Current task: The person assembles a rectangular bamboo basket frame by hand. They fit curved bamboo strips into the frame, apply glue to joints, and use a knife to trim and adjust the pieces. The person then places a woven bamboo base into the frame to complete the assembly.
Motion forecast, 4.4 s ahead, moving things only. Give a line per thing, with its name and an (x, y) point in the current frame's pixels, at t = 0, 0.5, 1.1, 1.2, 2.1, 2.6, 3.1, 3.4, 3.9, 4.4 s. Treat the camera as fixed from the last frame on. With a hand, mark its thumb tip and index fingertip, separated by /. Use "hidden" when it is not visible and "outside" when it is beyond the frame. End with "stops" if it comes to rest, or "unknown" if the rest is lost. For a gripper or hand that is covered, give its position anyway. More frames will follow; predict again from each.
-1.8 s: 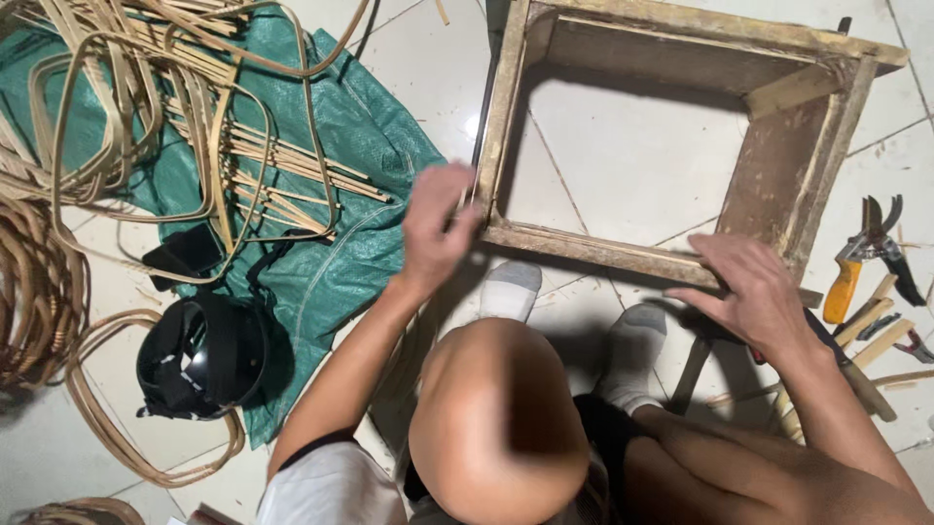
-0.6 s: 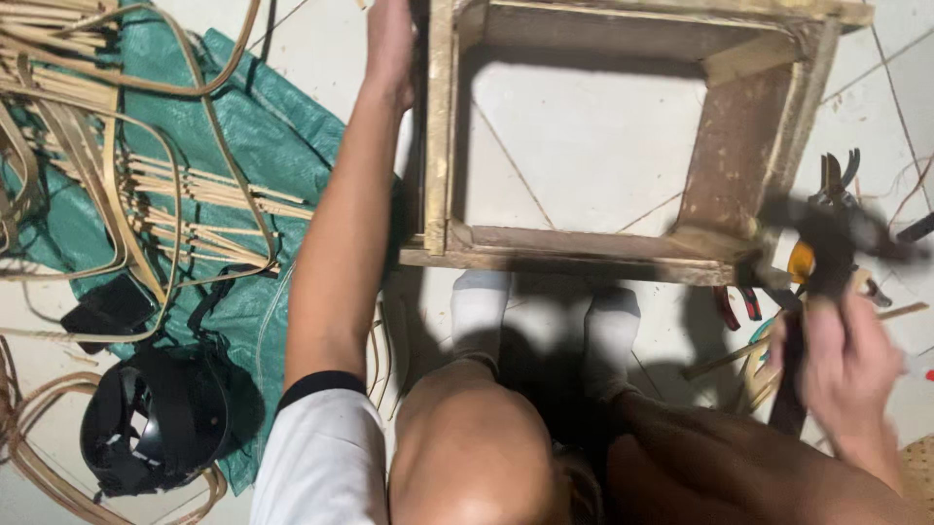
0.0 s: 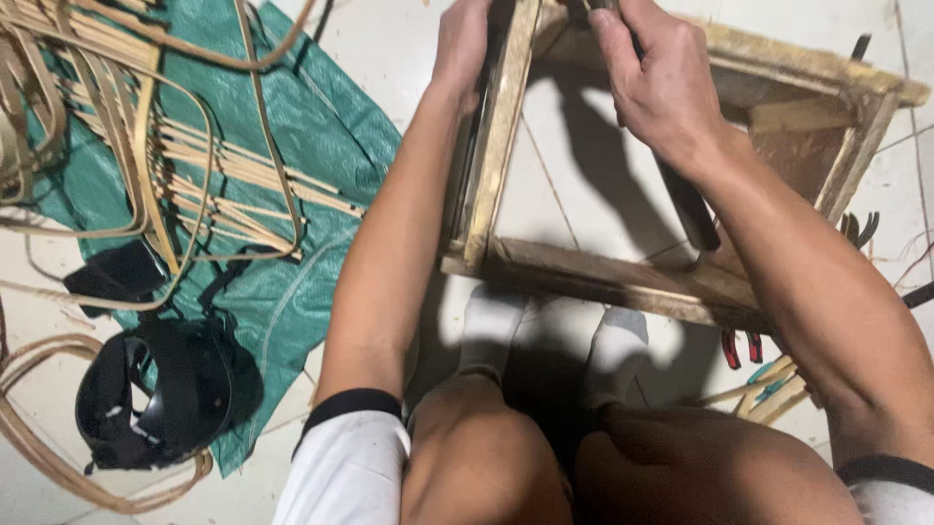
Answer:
rectangular wooden box mold: (671, 175) (622, 141) (656, 180) stops
dark-handled hammer: (654, 124) hidden hidden hidden hidden (674, 356) stops
rounded rectangular bamboo loop: hidden hidden hidden hidden hidden hidden (305, 116) (301, 98) (512, 277) (680, 160)
left hand: outside outside (345, 232)/(346, 217) (333, 232)/(332, 215) outside unknown
right hand: (602, 30)/(603, 31) (656, 212)/(649, 187) (467, 353)/(461, 331) (469, 365)/(462, 343) (431, 412)/(427, 401) (772, 373)/(771, 369) (782, 355)/(785, 350) (804, 357)/(800, 347) (808, 343)/(806, 338) (806, 265)/(815, 266)

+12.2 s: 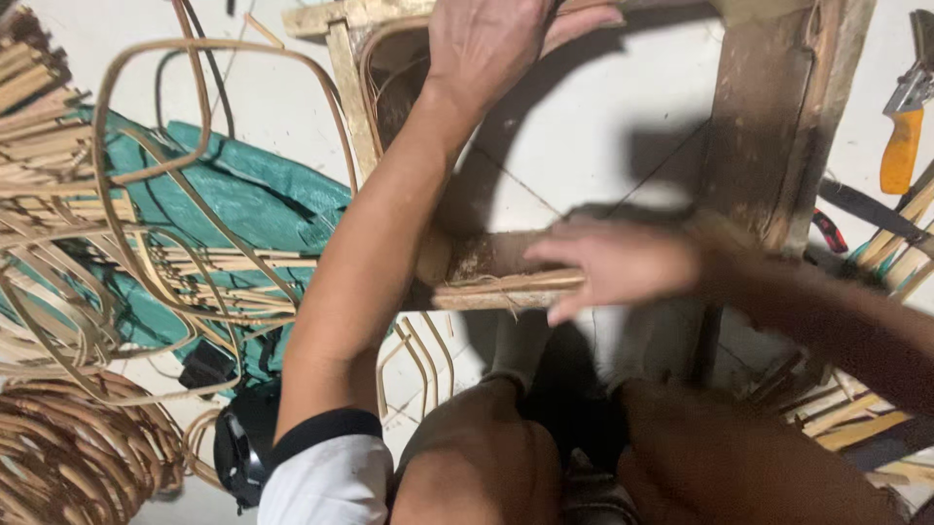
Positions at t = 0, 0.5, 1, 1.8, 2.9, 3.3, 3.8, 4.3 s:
rectangular wooden box mold: (598, 139) (598, 139) (581, 125) (626, 125) (612, 63) stops
rounded rectangular bamboo loop: (598, 139) (609, 115) (583, 110) (592, 178) (583, 68) stops
rounded rectangular bamboo loop: (226, 182) (226, 182) (226, 182) (226, 182) (228, 175) (142, 164) (643, 132) (631, 22)
left hand: (609, 18)/(543, 3) (539, 26)/outside (411, 195)/(359, 157) outside (365, 235)/(341, 213) (331, 278)/(318, 259) (461, 267)/(484, 245) (487, 243)/(458, 195)
right hand: (552, 306)/(537, 257) (601, 300)/(585, 216) (798, 156)/(806, 116) outside outside/(920, 141) outside outside outside

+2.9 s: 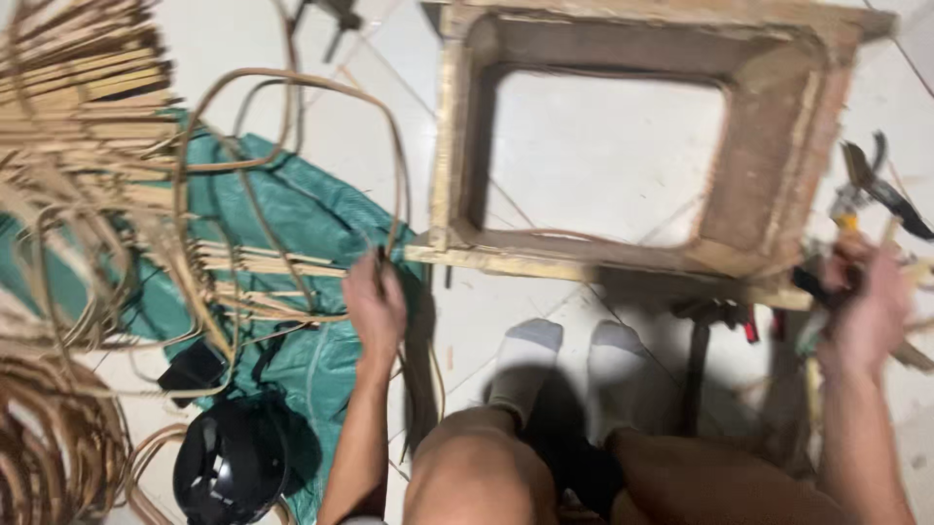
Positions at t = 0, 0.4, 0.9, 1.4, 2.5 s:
rounded rectangular bamboo loop: (292, 197) (237, 171) (652, 196) (641, 133) (615, 161)
left hand: (392, 270)/(374, 248) (357, 300)/(352, 280) (489, 295)/(513, 277) (507, 284)/(488, 241) (495, 288)/(493, 256)
right hand: (880, 252)/(849, 260) (897, 259)/(877, 242) (917, 309)/(899, 262) (821, 142)/(848, 141) (785, 256)/(836, 218)

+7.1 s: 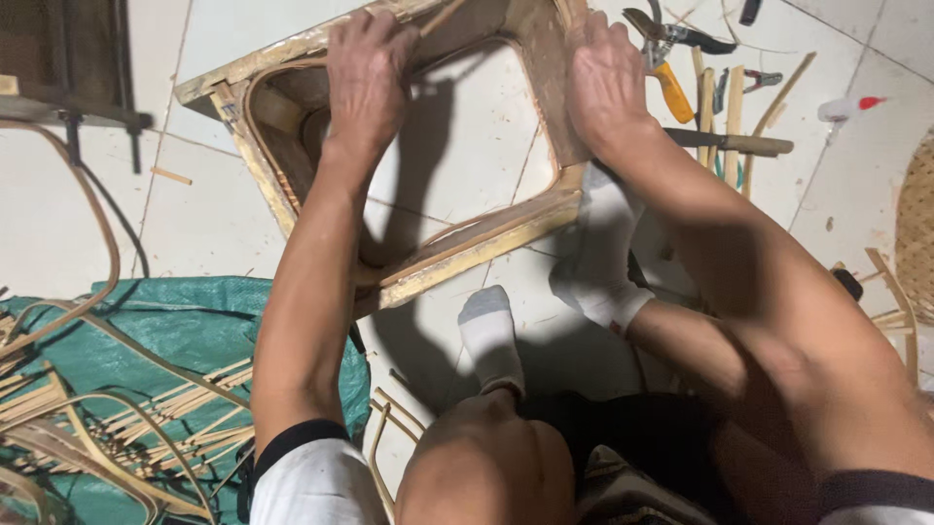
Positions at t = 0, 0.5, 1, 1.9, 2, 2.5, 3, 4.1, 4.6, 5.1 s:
rectangular wooden box mold: (416, 139) (413, 135) (419, 141) (416, 151) (408, 148) (415, 177) (413, 174) (425, 157) stops
rounded rectangular bamboo loop: (430, 146) (433, 144) (431, 149) (422, 168) (420, 163) (422, 183) (421, 179) (422, 167) stops
rounded rectangular bamboo loop: (416, 131) (414, 134) (417, 137) (405, 145) (401, 143) (406, 178) (405, 174) (435, 153) (437, 162) (443, 154)
right hand: (583, 66)/(586, 49) (593, 89)/(586, 58) (608, 196)/(577, 183) (504, 54)/outside (504, 59)/(536, 13) (496, 73)/outside (503, 63)/outside (488, 232)/(474, 199) (474, 275)/(470, 269) (313, 107)/(316, 142)

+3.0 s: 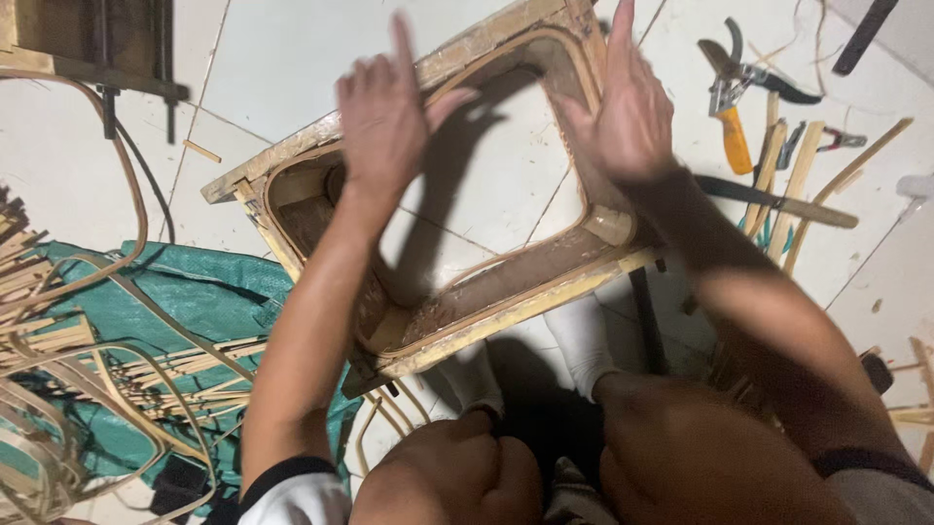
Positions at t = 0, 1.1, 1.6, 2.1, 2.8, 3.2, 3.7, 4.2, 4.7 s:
rectangular wooden box mold: (445, 190) (458, 185) (458, 185) (458, 185) (458, 185) (458, 185) (446, 191) (445, 199) (452, 162)
rounded rectangular bamboo loop: (438, 182) (471, 176) (473, 173) (482, 166) (484, 168) (467, 182) (447, 180) (444, 182) (455, 153)
left hand: (473, 90)/(405, 32) (297, 132)/(271, 108) (446, 349)/(404, 340) (258, 115)/(271, 144) (265, 120)/(277, 139) (366, 137)/(306, 102) (461, 77)/(411, 62) (455, 93)/(403, 54) (331, 263)/(287, 237)
right hand: (563, 84)/outside (511, 269)/(503, 229) (490, 302)/(488, 290) (353, 105)/(352, 135) (356, 110)/(359, 139) (397, 115)/(418, 149) (482, 329)/(488, 308) (526, 319)/(486, 269) (615, 191)/(619, 162)

